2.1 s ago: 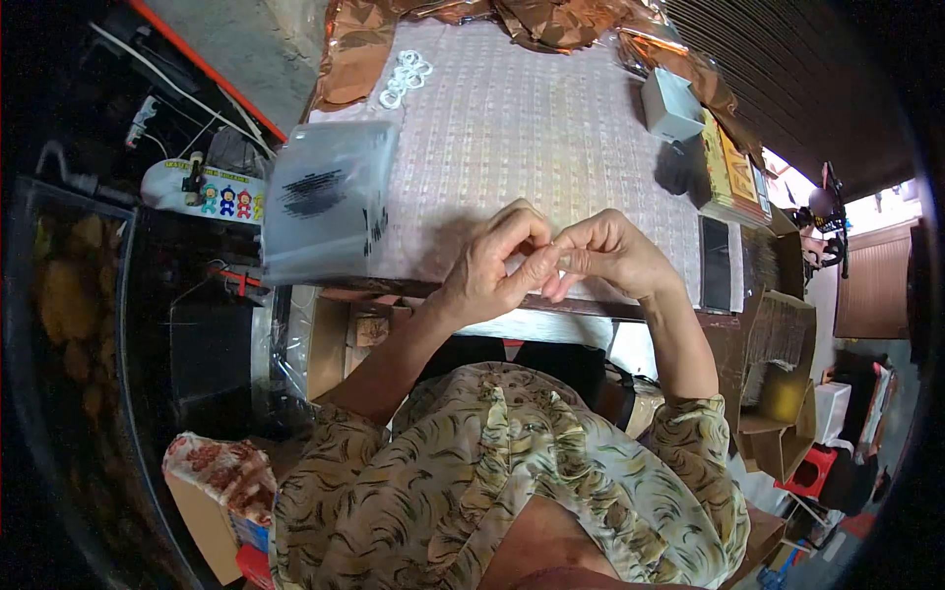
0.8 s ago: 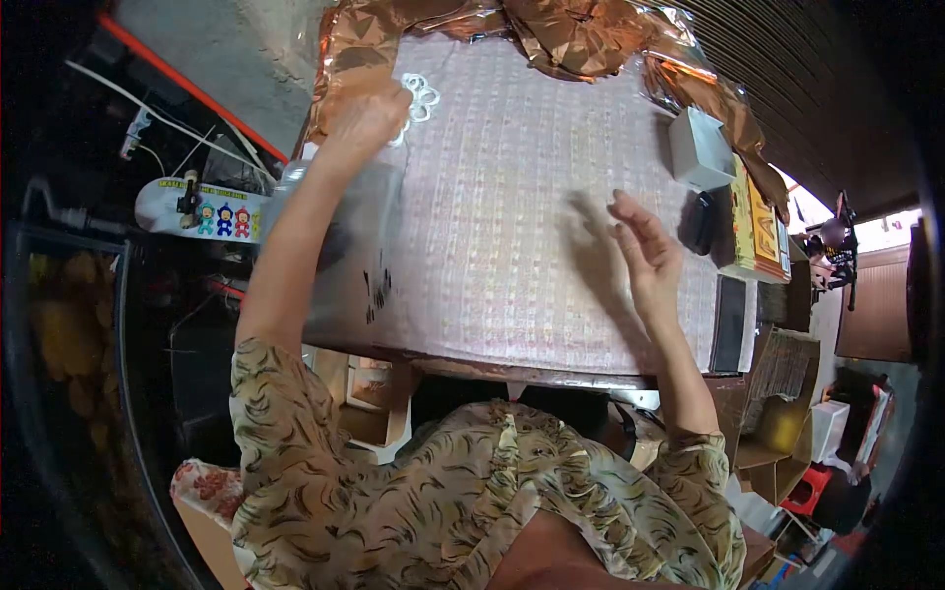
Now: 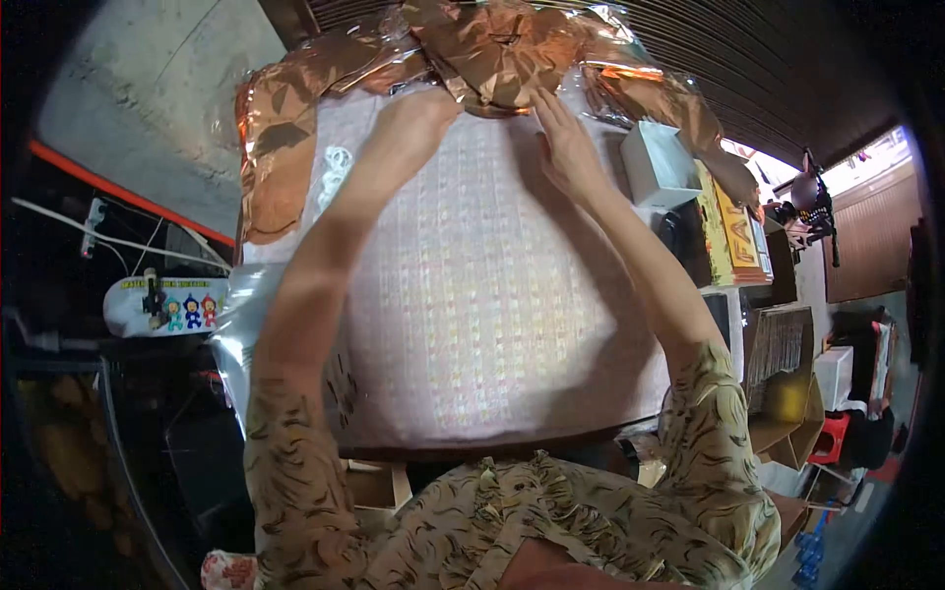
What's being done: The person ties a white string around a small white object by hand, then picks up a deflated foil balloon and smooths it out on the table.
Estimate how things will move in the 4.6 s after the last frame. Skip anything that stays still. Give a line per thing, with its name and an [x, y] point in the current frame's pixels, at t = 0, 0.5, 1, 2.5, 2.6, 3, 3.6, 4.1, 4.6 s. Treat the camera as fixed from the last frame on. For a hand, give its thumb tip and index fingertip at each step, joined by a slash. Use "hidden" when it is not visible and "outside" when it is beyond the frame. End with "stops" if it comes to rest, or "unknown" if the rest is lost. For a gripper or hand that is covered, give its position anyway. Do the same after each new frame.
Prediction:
copper foil balloon with triangular hole: [499, 56] [504, 55] [515, 48] [543, 31] [543, 47] [540, 125] [525, 320] [504, 304] [505, 316]
left hand: [449, 118]/[453, 115] [496, 90]/[496, 82] [507, 67]/[499, 62] [533, 87]/[518, 44] unknown
right hand: [545, 137]/[537, 95] [532, 111]/[536, 75] [516, 80]/[524, 77] outside unknown

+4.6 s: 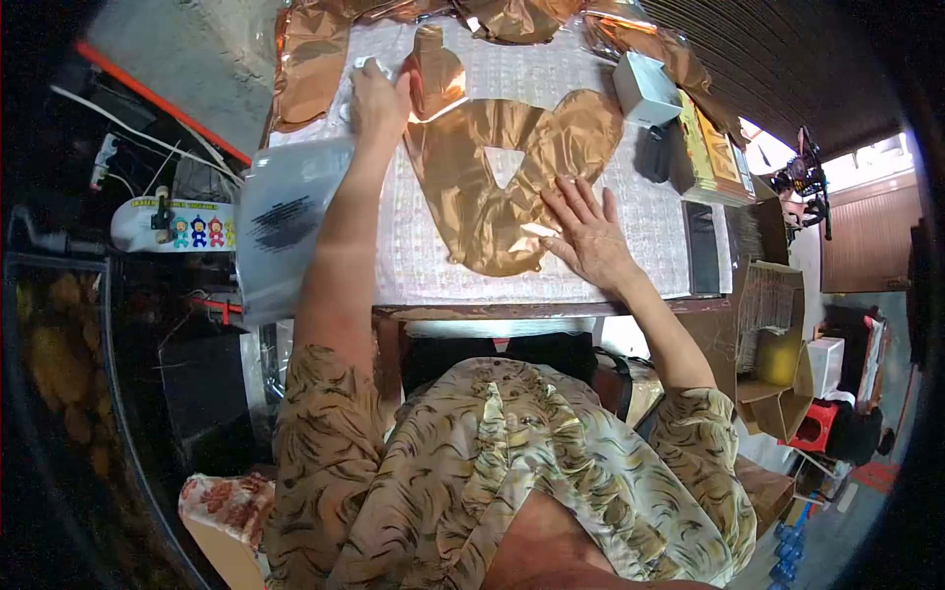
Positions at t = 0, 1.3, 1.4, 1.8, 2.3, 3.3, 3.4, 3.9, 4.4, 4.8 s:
copper foil balloon with triangular hole: [505, 189] [489, 201] stops
large copper foil balloon: [310, 62] [324, 66] [322, 66] [319, 47] [320, 49] [323, 53] [323, 52] [323, 48] [326, 36] [328, 18]
left hand: [412, 75]/[391, 64] [303, 100]/[302, 96] [303, 96]/[302, 94] [295, 92]/[299, 93] [306, 77]/[307, 83] [295, 98]/[296, 99] [293, 89]/[296, 92] [290, 59]/[295, 54] [298, 64]/[297, 62] [279, 43]/[282, 40]
right hand: [549, 241]/[552, 192] [381, 96]/[369, 69] [356, 81]/[342, 62] [313, 79]/[302, 71] [314, 93]/[305, 79] [321, 71]/[313, 71] [318, 67]/[312, 68] [329, 53]/[329, 47] [324, 47]/[327, 51] outside

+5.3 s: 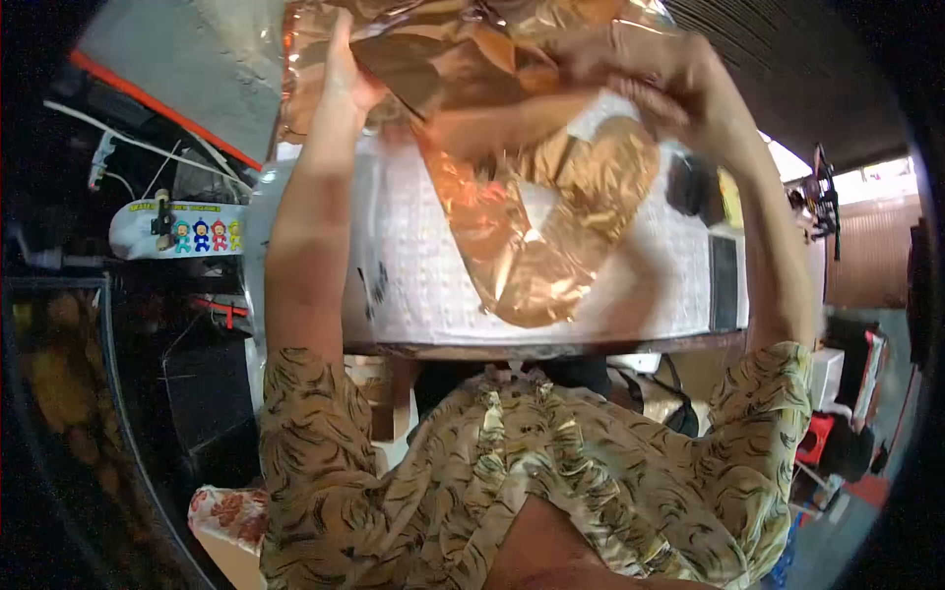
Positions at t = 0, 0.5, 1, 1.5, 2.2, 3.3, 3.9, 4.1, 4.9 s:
large copper foil balloon: [465, 81] [608, 198] [639, 183] [644, 223] [726, 134] [573, 203] [555, 223] [551, 220] [550, 213]
left hand: [352, 12]/[393, 13] outside/[555, 14] [567, 84]/[543, 135] [648, 155]/[624, 156] [616, 7]/[613, 25] [496, 210]/[472, 172] [475, 192]/[474, 173] [480, 199]/[479, 183] [482, 204]/[481, 187]
right hand: [603, 88]/[575, 60] [657, 285]/[655, 273] [738, 221]/[727, 199] [740, 262]/[730, 245] [801, 234]/[813, 208] [584, 289]/[577, 275] [563, 296]/[564, 248] [543, 279]/[538, 234] [546, 301]/[537, 250]

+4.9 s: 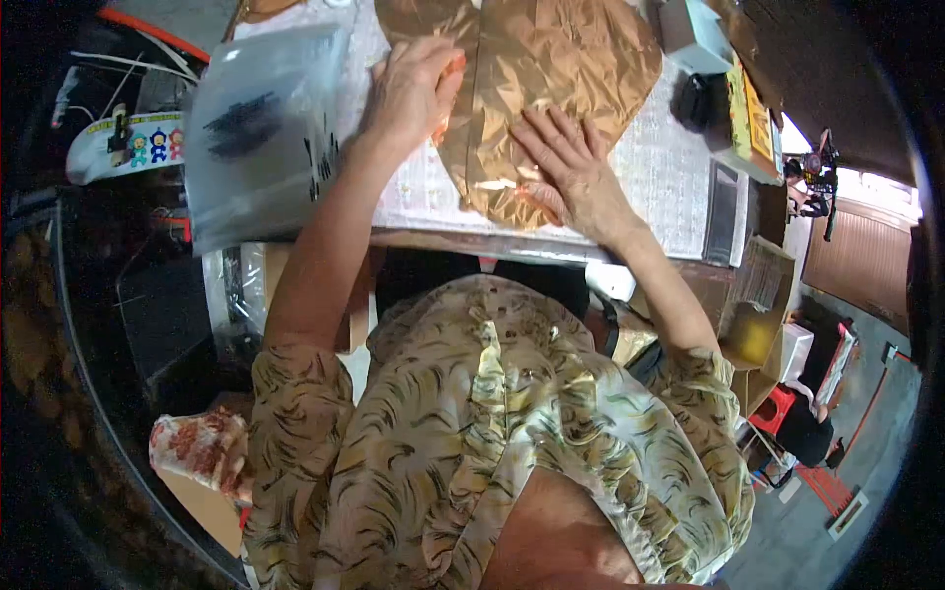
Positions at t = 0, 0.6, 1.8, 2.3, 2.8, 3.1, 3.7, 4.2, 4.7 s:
left hand: [458, 73]/[459, 56] [493, 64]/[494, 37] unknown
right hand: [525, 188]/[520, 127] [538, 167]/[535, 113] unknown

